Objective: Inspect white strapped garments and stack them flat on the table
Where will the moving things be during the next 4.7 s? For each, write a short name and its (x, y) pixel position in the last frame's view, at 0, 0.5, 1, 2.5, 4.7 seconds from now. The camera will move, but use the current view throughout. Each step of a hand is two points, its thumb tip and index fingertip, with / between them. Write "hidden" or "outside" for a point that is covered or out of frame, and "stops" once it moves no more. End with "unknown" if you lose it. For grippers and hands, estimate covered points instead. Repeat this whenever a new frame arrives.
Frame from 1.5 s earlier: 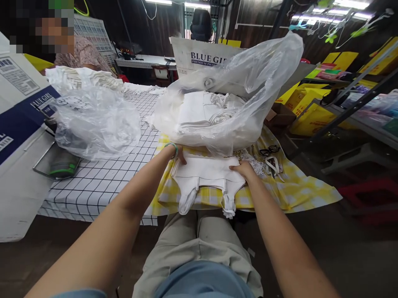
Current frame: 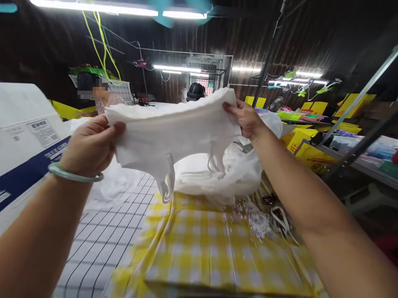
thin stack of white strapped garments: (175, 135) (210, 109) (199, 143) (197, 154) (188, 150)
small crumpled bunch of white fabric: hidden (158, 157) (158, 157) (158, 157) (147, 147)
left hand: (132, 125)/(132, 114) (192, 136)/(190, 139) (202, 165)/(198, 164) (200, 149)/(194, 145) (144, 145)/(146, 153)
right hand: (222, 104)/(219, 102) (225, 84)/(223, 90) (207, 125)/(206, 127) (187, 136)/(192, 140) (147, 149)/(150, 152)

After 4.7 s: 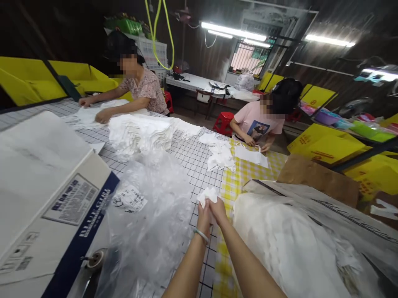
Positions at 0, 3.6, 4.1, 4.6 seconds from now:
small crumpled bunch of white fabric: (208, 196) (159, 218) hidden hidden
left hand: (207, 199)/(202, 198) (183, 222)/(186, 211) unknown
right hand: (207, 197)/(208, 198) (179, 82)/(186, 70) unknown

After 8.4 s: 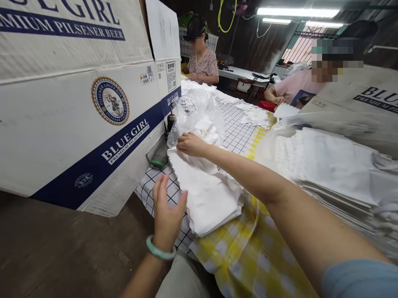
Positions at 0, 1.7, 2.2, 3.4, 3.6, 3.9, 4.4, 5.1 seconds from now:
white strapped garment: (202, 182) (271, 236) (272, 230) (267, 226) (269, 228) (268, 259) stops
white strapped garment: hidden hidden hidden hidden hidden hidden (203, 182) (197, 165)
left hand: (186, 190)/(169, 172) (276, 224)/(266, 221) (274, 214)/(277, 205) outside (230, 257)/(232, 254) (204, 216)/(207, 210) (184, 200)/(188, 192) (189, 155)/(183, 146)
right hand: (179, 149)/(178, 150) outside (360, 283)/(352, 262) (344, 286)/(340, 263) (330, 297)/(328, 267) (278, 221)/(266, 213) (179, 148)/(178, 145) (186, 141)/(183, 138)

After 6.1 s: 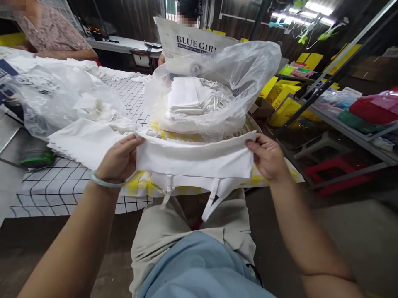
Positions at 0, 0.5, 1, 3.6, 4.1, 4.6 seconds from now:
thick stack of white strapped garments: (90, 141) (90, 141) (90, 141) (104, 148) (30, 115) (102, 147)
right hand: (246, 141)/(246, 138) (221, 148)/(221, 148) (220, 147)/(220, 145) (66, 139)/(71, 139) (66, 74)/(71, 74) (123, 126)/(132, 125)

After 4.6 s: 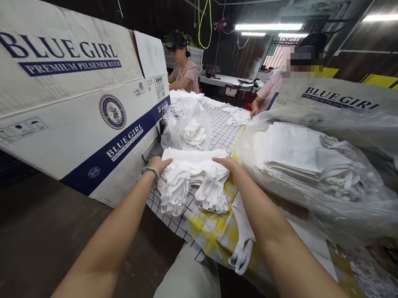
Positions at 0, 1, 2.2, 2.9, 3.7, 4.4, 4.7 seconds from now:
thick stack of white strapped garments: (193, 174) (188, 182) stops
white strapped garment: hidden (194, 162) (343, 262) (275, 229) (273, 225) (279, 229) (280, 229)
right hand: (213, 159)/(218, 159) (220, 156)/(221, 155) unknown

